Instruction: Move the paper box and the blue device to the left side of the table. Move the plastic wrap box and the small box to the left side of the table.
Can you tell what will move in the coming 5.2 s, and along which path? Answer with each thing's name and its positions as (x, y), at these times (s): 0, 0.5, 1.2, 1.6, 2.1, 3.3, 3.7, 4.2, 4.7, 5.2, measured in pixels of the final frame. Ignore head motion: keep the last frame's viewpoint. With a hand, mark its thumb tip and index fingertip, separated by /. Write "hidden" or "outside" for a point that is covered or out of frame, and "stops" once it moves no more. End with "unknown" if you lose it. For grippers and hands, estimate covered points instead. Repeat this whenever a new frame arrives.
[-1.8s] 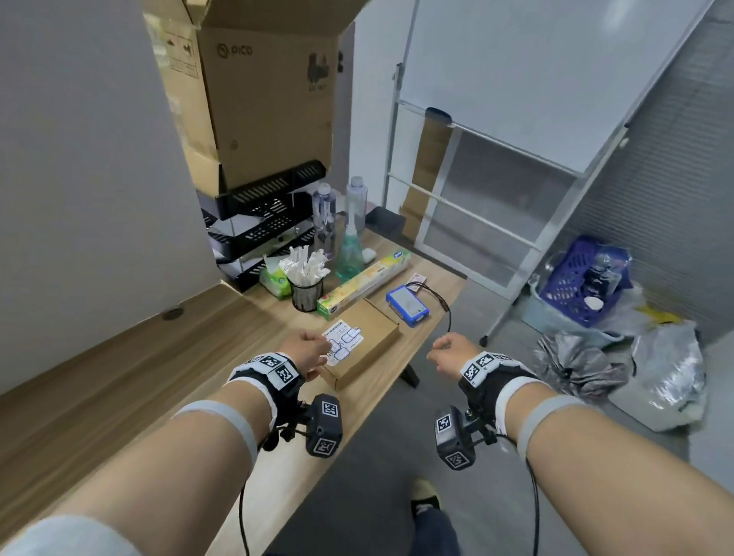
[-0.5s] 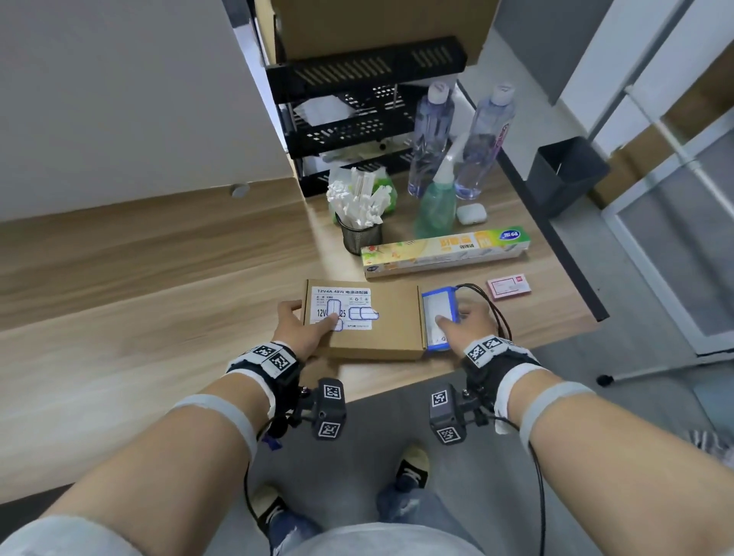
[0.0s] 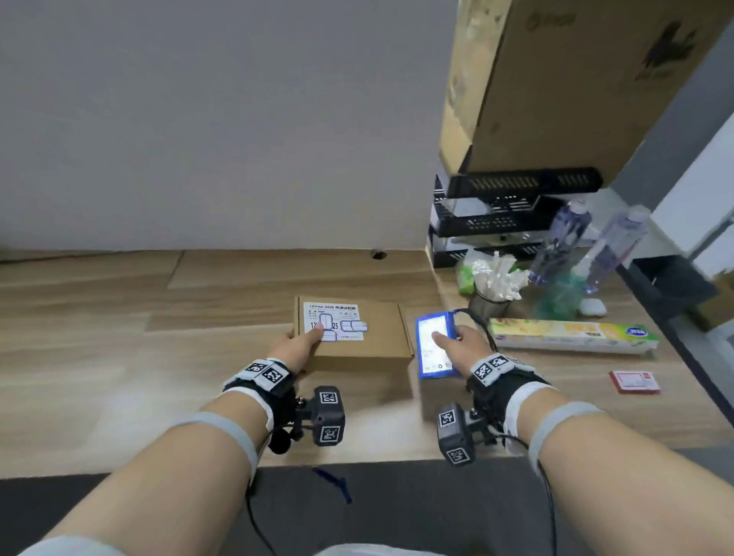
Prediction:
flat brown cardboard box with white label: (353, 330) (11, 373) outside outside outside (3, 272) stops
blue battery device with black cable: (436, 344) (152, 354) outside outside (44, 289) (63, 269) stops
left hand: (324, 326)/(312, 339) outside outside outside outside outside (56, 354)/(57, 349) (305, 460)/(309, 466) (551, 384)/(565, 388) (565, 349)/(562, 325)
right hand: (431, 336)/(436, 339) (137, 343)/(149, 350) outside outside (30, 286)/(43, 288) (16, 279)/(41, 274) (81, 401)/(105, 390) outside (705, 549)/(712, 536) (676, 415)/(678, 401)

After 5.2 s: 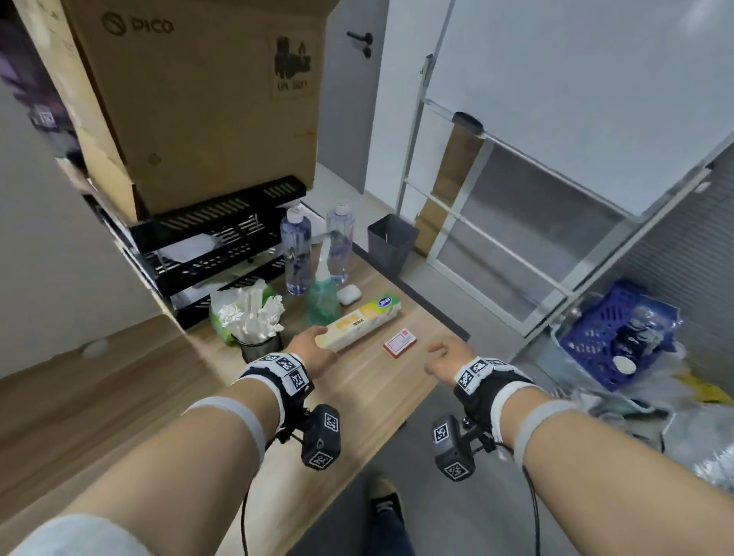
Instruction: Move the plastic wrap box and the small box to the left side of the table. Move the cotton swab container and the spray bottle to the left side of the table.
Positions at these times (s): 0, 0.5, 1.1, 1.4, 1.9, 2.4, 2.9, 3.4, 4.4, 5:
long yellow-green plastic wrap box: (358, 322) (341, 336) (246, 420) outside hidden hidden hidden hidden hidden hidden
small red and white box: (399, 342) (394, 345) (314, 413) (134, 550) hidden hidden hidden hidden hidden hidden
left hand: (339, 358)/(329, 333) (339, 347)/(324, 332) (245, 473)/(219, 454) outside unknown
right hand: (429, 367)/(426, 352) (409, 353)/(392, 334) (320, 430)/(320, 405) outside/(141, 543) unknown

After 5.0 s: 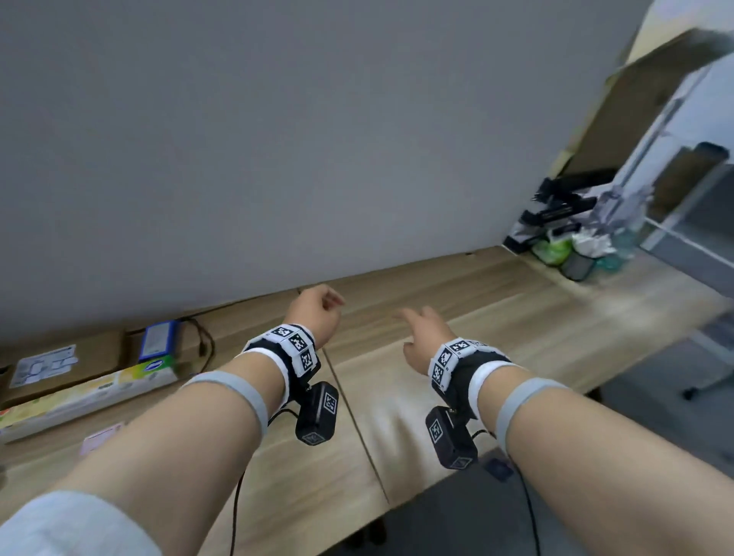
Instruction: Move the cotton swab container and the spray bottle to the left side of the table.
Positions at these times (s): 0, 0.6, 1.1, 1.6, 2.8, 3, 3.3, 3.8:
black mesh cup of cotton swabs: (584, 257) (584, 257) (584, 257) (584, 256) (546, 323) (527, 381) (491, 457) (323, 525)
green spray bottle with white nozzle: (619, 246) (619, 246) (619, 246) (620, 248) (548, 293) (522, 332) (481, 371) (344, 417)
left hand: (335, 310)/(346, 306) (631, 299)/(646, 301) (642, 257)/(638, 249) (606, 263)/(569, 252) (565, 305)/(525, 315) (551, 357)/(495, 380) (513, 434)/(459, 467) (359, 486)/(273, 537)
right hand: (414, 343)/(394, 315) (725, 361)/(716, 341) (725, 287)/(716, 281) (642, 251)/(642, 239) (583, 291)/(557, 277) (565, 338)/(532, 318) (528, 384)/(488, 353) (368, 425)/(341, 394)

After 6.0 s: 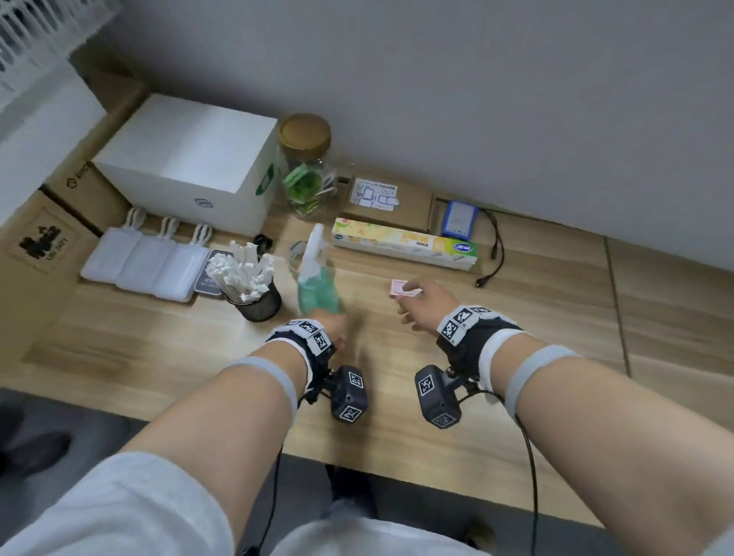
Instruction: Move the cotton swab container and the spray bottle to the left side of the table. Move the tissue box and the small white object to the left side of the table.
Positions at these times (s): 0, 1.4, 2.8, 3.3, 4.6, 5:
green and white tissue pack: outside outside outside outside (506, 418) (433, 360)
small white earbud case: outside outside outside outside (551, 367) (488, 346)
left hand: (347, 323)/(344, 330) outside outside outside (471, 470)/(480, 478) (396, 389)/(402, 380)
right hand: (397, 298)/(401, 290) outside outside outside (573, 373)/(566, 363) (502, 348)/(502, 341)

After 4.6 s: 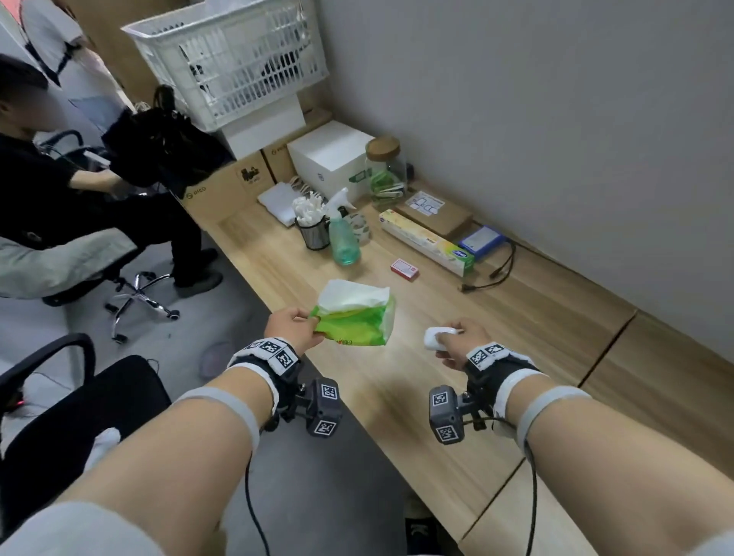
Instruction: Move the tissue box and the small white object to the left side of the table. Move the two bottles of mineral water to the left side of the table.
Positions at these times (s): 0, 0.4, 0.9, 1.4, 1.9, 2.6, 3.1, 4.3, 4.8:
green and white tissue pack: (354, 313) (364, 291) (387, 266) (370, 260) stops
small white earbud case: (439, 337) (423, 318) (420, 300) stops
left hand: (316, 327)/(312, 325) (332, 296)/(335, 288) (364, 264)/(362, 264) (349, 269)/(343, 267) (517, 348)/(519, 352) unknown
right hand: (441, 338)/(441, 329) (425, 319)/(428, 314) (420, 298)/(423, 295) (423, 301)/(426, 292) (611, 457)/(600, 442) unknown

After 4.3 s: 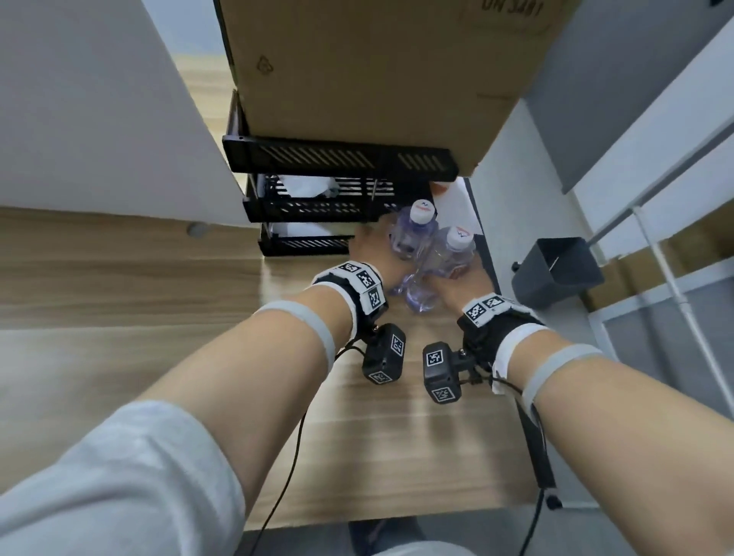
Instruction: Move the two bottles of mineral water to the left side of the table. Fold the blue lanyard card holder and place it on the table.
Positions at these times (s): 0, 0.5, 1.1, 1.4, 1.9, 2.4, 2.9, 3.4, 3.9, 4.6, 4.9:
clear water bottle with white cap: (411, 238) (380, 262) outside outside outside outside outside outside outside stops
clear water bottle with white cap and red label: (442, 267) (422, 279) outside outside outside outside outside outside outside stops
left hand: (419, 255)/(399, 219) (398, 280)/(382, 248) outside outside outside outside outside outside outside outside outside
right hand: (421, 273)/(442, 266) (404, 290)/(423, 288) outside outside outside outside outside outside outside outside outside

